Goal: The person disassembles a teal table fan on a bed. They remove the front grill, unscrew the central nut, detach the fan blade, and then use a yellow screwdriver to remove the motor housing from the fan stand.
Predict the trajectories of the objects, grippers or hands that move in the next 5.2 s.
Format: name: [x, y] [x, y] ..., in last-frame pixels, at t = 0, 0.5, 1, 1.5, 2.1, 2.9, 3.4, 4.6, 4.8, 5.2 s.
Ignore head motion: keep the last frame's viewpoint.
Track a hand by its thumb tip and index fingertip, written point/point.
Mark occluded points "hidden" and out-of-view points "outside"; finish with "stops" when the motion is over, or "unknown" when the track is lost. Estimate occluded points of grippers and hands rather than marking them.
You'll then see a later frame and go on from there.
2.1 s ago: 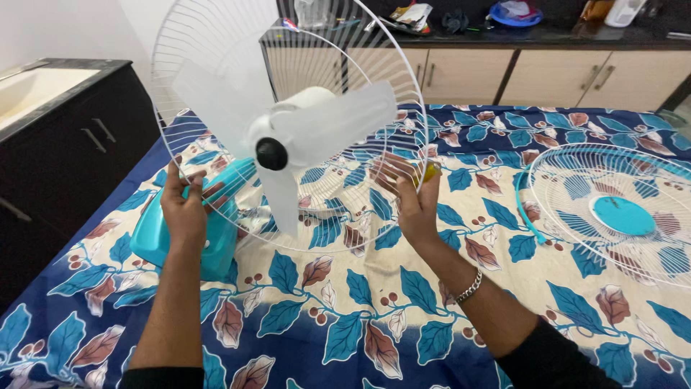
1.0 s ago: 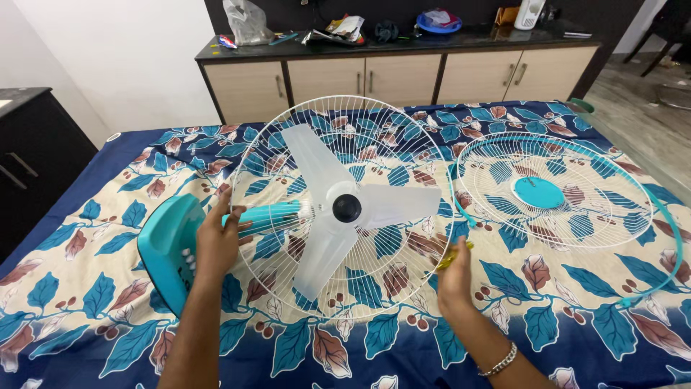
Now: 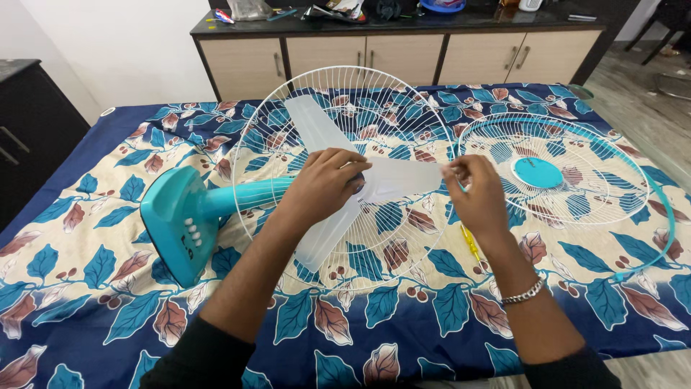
left hand: [360, 186]/[368, 165] [350, 201]/[360, 182] [355, 197]/[356, 179] [360, 200]/[335, 178] [366, 192]/[339, 180] [359, 198]/[345, 175] [357, 196]/[343, 170] [336, 198]/[349, 178] [334, 194]/[354, 181] [353, 211]/[380, 195]
right hand: [443, 171]/[452, 169] [375, 169]/[385, 164] [378, 176]/[390, 178] [363, 217]/[392, 177] [390, 213]/[388, 164] [364, 165]/[349, 141] [372, 213]/[383, 210] [358, 240]/[371, 231] [357, 239]/[369, 233] [365, 236]/[382, 220]

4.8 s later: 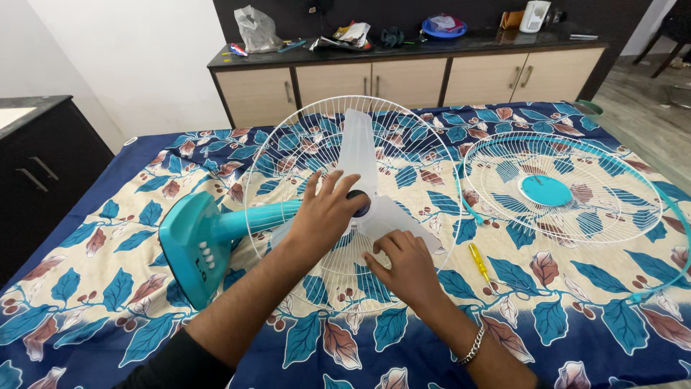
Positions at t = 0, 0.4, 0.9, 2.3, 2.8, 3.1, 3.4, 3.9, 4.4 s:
left hand: [342, 213]/[361, 200] [360, 229]/[386, 214] [336, 248]/[331, 172] [298, 263]/[280, 234] [299, 264]/[282, 238] stops
right hand: [365, 257]/[376, 251] [373, 254]/[389, 238] [402, 227]/[407, 211] [344, 214]/[368, 190] [340, 213]/[359, 187] [353, 215]/[371, 192] [347, 222]/[359, 193] [338, 315]/[317, 286] [371, 296]/[368, 271]

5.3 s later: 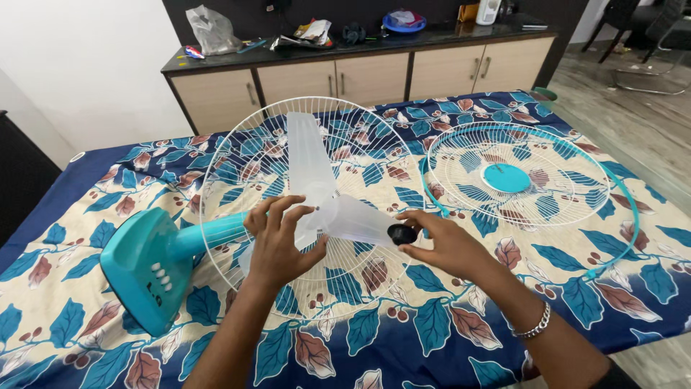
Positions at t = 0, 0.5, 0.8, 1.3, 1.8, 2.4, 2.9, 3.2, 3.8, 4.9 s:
translucent white three-wing fan blade: [320, 207] [320, 207] [320, 207] [320, 207] [320, 207] [315, 210] [318, 206] [318, 206] [321, 206] [480, 132]
black round blade nut: [403, 233] [495, 203] [503, 201] [503, 203] [494, 204] stops
left hand: [323, 240]/[309, 213] [378, 213]/[372, 195] [400, 204]/[392, 184] [371, 188]/[360, 168] [308, 195]/[274, 173] [321, 218]/[309, 209] [320, 214]/[312, 207] [319, 213]/[313, 207] [318, 213]/[311, 204] [323, 178]/[314, 166]
right hand: [399, 252]/[397, 219] [494, 219]/[497, 206] [499, 212]/[500, 202] [493, 205]/[504, 205] [415, 186]/[421, 184] [323, 213]/[336, 183] [334, 205]/[341, 182] [338, 215]/[349, 196] [345, 215]/[355, 205] [507, 184]/[504, 182]

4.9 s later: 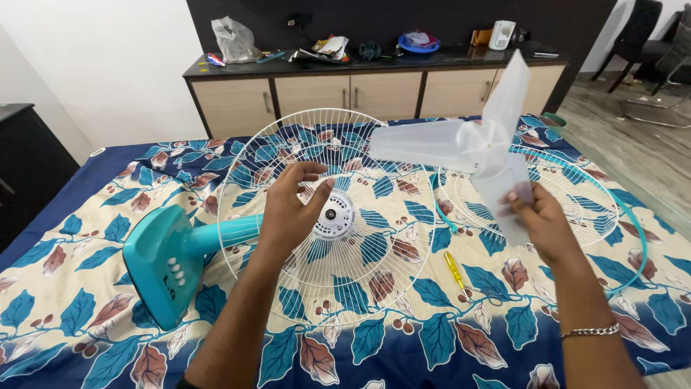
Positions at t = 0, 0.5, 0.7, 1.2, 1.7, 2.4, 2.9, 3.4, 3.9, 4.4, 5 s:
teal table fan with white rear grill: [292, 223] [283, 219] [285, 218] [284, 219] [281, 221] [286, 217] [287, 218] [287, 229] [281, 234] stops
translucent white three-wing fan blade: [486, 145] [539, 176] [539, 182] [527, 189] [517, 188] stops
white plastic grill lock nut: [331, 214] [321, 211] [324, 209] [325, 211] [326, 211] [321, 212] [319, 212] [321, 217] [321, 225] stops
left hand: [333, 183]/[325, 171] [335, 219]/[329, 198] [330, 219]/[329, 204] [328, 223]/[329, 206] [329, 229]/[330, 200] [238, 227]/[218, 206] [225, 246]/[210, 219] [216, 246]/[199, 225] [330, 241]/[330, 203] stops
right hand: [511, 196]/[507, 194] [543, 202]/[543, 196] [540, 204]/[545, 199] [515, 197]/[539, 184] [396, 200]/[403, 184] [331, 220]/[329, 201] [322, 218]/[323, 210] [323, 218]/[322, 212] [329, 226]/[329, 218] [325, 226]/[328, 220] [321, 225]/[327, 219]

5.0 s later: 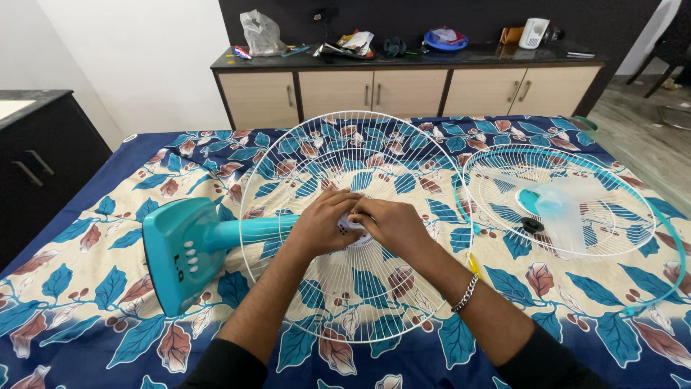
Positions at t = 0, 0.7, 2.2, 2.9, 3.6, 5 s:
left hand: [359, 235]/[362, 202] [356, 235]/[358, 205] [344, 232]/[354, 204] [345, 232]/[354, 206] [363, 230]/[350, 208] [363, 230]/[352, 208]

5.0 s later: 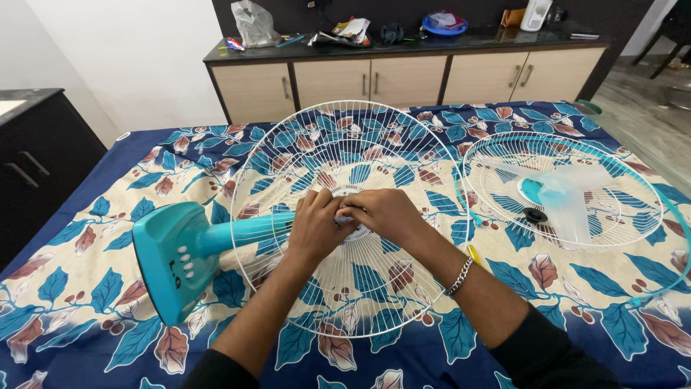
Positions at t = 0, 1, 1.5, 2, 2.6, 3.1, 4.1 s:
left hand: [357, 226]/[345, 204] [352, 224]/[346, 197] [350, 215]/[335, 201] [344, 234]/[350, 204] [357, 216]/[334, 201] [339, 228]/[347, 201] [348, 234]/[351, 201]

